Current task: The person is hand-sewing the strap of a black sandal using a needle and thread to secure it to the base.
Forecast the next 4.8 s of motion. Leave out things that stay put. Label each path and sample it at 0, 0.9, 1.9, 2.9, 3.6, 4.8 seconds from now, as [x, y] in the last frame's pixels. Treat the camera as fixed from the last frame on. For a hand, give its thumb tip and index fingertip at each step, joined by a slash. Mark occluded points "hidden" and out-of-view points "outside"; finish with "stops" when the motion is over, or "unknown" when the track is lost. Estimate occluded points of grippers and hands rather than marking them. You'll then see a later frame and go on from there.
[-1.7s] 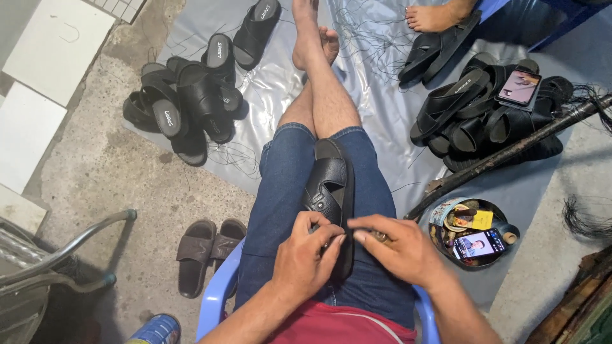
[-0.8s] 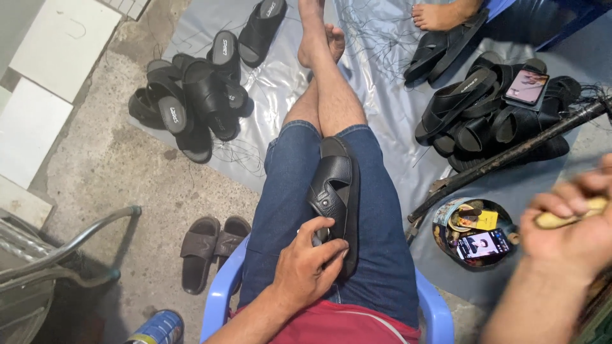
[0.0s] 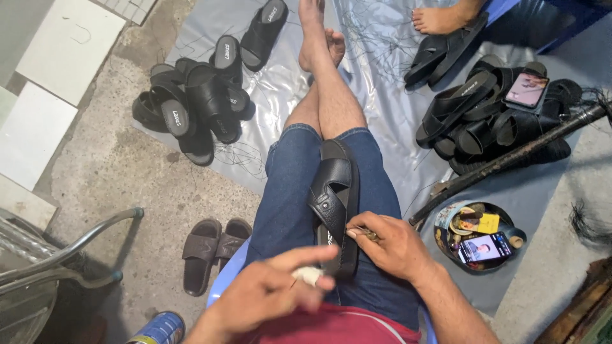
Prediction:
black cross-strap sandal: [336, 206] [336, 206] [323, 211] [326, 207] [327, 206] [340, 199]
wooden-handled sewing awl: [369, 234] [385, 230] [383, 254] [348, 239] [349, 238] [369, 240]
left hand: [304, 299]/[316, 305] [235, 241]/[229, 231] [318, 254]/[318, 252] [323, 260]/[321, 231] [326, 259]/[320, 226] [346, 257]/[350, 230]
right hand: [356, 236]/[353, 230] [366, 231]/[364, 209] [386, 262]/[368, 237] [367, 249]/[344, 237] [370, 247]/[346, 237] [374, 248]/[364, 238]

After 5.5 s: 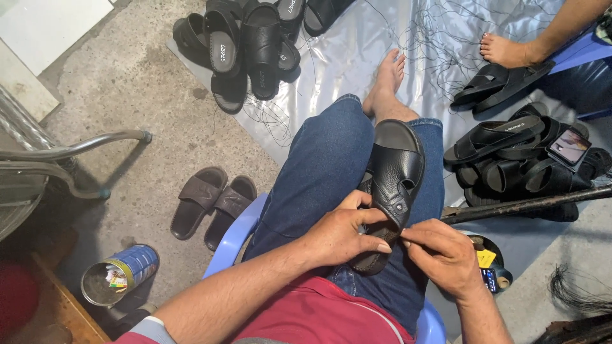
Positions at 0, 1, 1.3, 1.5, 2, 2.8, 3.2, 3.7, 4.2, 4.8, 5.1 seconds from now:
wooden-handled sewing awl: [407, 241] [409, 242] [412, 242] [409, 238] [400, 238] [424, 253] [437, 261] [407, 245] [431, 254] [405, 250] [436, 290]
left hand: [382, 249]/[388, 223] [386, 252]/[395, 227] [389, 254]/[395, 231] [362, 243]/[370, 234] [365, 244]/[370, 239] [374, 248]/[381, 223] [388, 240]/[396, 234] [380, 258]/[387, 250] [377, 257]/[384, 249] [380, 259]/[387, 249] [375, 257]/[382, 250]
right hand: [411, 247]/[404, 236] [410, 247]/[408, 238] [412, 248]/[408, 238] [413, 249]/[408, 236] [409, 249]/[398, 238] [447, 263]/[424, 235] [410, 276]/[415, 218] [405, 251]/[406, 238] [412, 247]/[407, 242] [400, 252]/[401, 239] [431, 256]/[428, 258]

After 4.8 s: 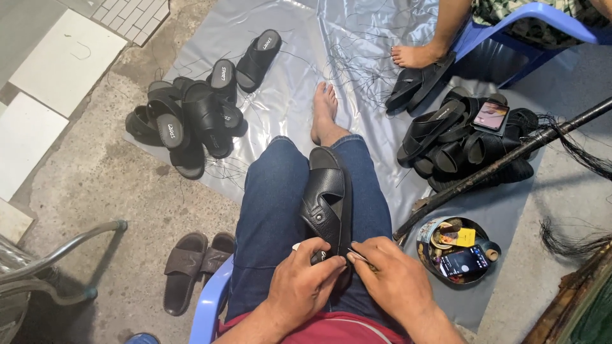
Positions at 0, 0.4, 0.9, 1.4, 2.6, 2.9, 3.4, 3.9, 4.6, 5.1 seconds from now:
wooden-handled sewing awl: [361, 257] [399, 286] [386, 262] [375, 240] [354, 239] [349, 238] [347, 241] [346, 240] [345, 240] [340, 242]
left hand: [337, 273]/[340, 262] [333, 273]/[337, 264] [313, 266]/[311, 241] [291, 323]/[299, 338] [290, 258]/[287, 234] [331, 255]/[323, 252] [326, 250]/[324, 252] [325, 250]/[324, 250] [325, 251]/[324, 251] [327, 255]/[324, 254]
right hand: [357, 261]/[356, 249] [386, 256]/[385, 258] [384, 246]/[384, 219] [358, 244]/[357, 244] [368, 253]/[351, 236] [365, 251]/[347, 239] [367, 251]/[347, 240] [366, 252]/[344, 240] [364, 251]/[343, 241] [353, 250]/[338, 237]

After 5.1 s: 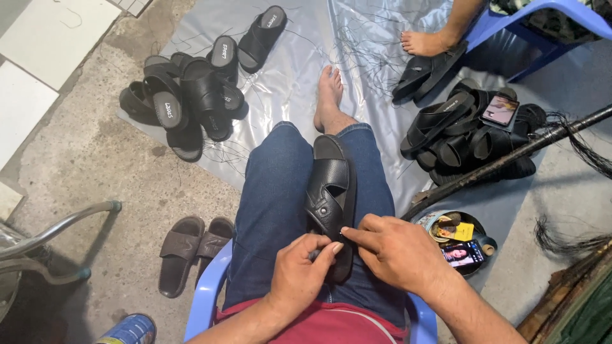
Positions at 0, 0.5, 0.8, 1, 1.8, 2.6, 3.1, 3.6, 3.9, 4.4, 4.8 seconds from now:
wooden-handled sewing awl: [349, 236] [347, 236] [354, 235] [351, 236] hidden [367, 239] [376, 236] [385, 233] [377, 223] [385, 232] [401, 262]
left hand: [336, 249]/[332, 248] [323, 256]/[323, 248] [303, 275]/[306, 274] [316, 250]/[322, 242] [348, 260]/[340, 226] [338, 264]/[345, 252] [335, 267]/[341, 256] [314, 258]/[317, 251] [283, 271]/[298, 275] [323, 246]/[334, 243] [225, 236]/[230, 238]
right hand: [363, 246]/[347, 231] [352, 242]/[352, 234] [361, 241]/[354, 234] [360, 243]/[352, 236] [406, 254]/[376, 232] [364, 246]/[369, 240] unknown

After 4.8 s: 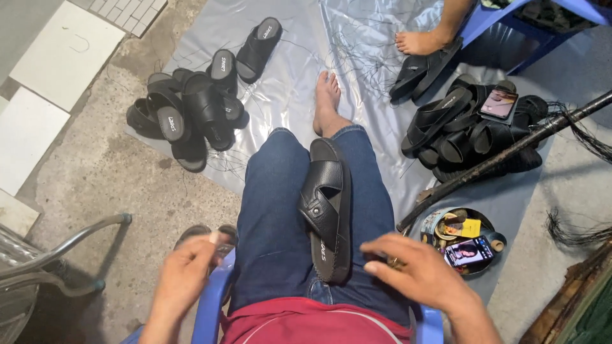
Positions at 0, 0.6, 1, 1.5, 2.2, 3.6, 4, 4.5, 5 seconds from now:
wooden-handled sewing awl: [393, 261] [354, 235] [347, 234] [344, 234] [343, 233] [361, 238] [367, 237] [363, 239] [362, 239]
left hand: [219, 243]/[225, 245] [328, 245]/[326, 242] [322, 242]/[321, 245] [321, 241]/[320, 242] [321, 241]/[321, 243] [331, 271]/[337, 248] [330, 272]/[344, 242] stops
right hand: [373, 265]/[364, 245] [374, 248]/[353, 235] [366, 245]/[346, 234] [365, 244]/[343, 233] [364, 243]/[342, 234] [371, 246]/[358, 236] [371, 242]/[363, 233] [368, 245]/[358, 235] [362, 242]/[356, 235]

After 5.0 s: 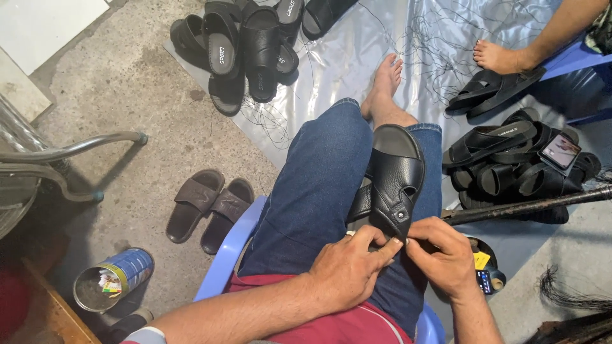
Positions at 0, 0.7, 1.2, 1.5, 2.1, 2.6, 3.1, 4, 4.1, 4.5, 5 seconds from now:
black cross-strap sandal: [390, 196] [391, 204] [399, 205] [401, 206] [384, 207] [383, 205] [384, 204] [392, 199] stops
wooden-handled sewing awl: [410, 241] hidden hidden hidden [408, 241] [404, 236] [396, 236] [428, 259] [433, 254] [442, 261] [412, 251]
left hand: [374, 266]/[396, 243] [409, 274]/[416, 243] [410, 294]/[418, 275] [400, 292]/[414, 274] [334, 260]/[334, 259] [353, 234]/[350, 220] [363, 244]/[390, 219] [389, 244]/[402, 234] [388, 242]/[399, 231] [389, 247]/[391, 238] [389, 257]/[399, 248]
right hand: [409, 245]/[406, 235] [418, 245]/[417, 236] [421, 242]/[421, 236] [421, 242]/[421, 237] [413, 250]/[404, 239] [411, 247]/[402, 235] [413, 252]/[396, 234] [408, 266]/[422, 215] [415, 247]/[424, 225] [427, 251]/[430, 265] [405, 253]/[403, 249]

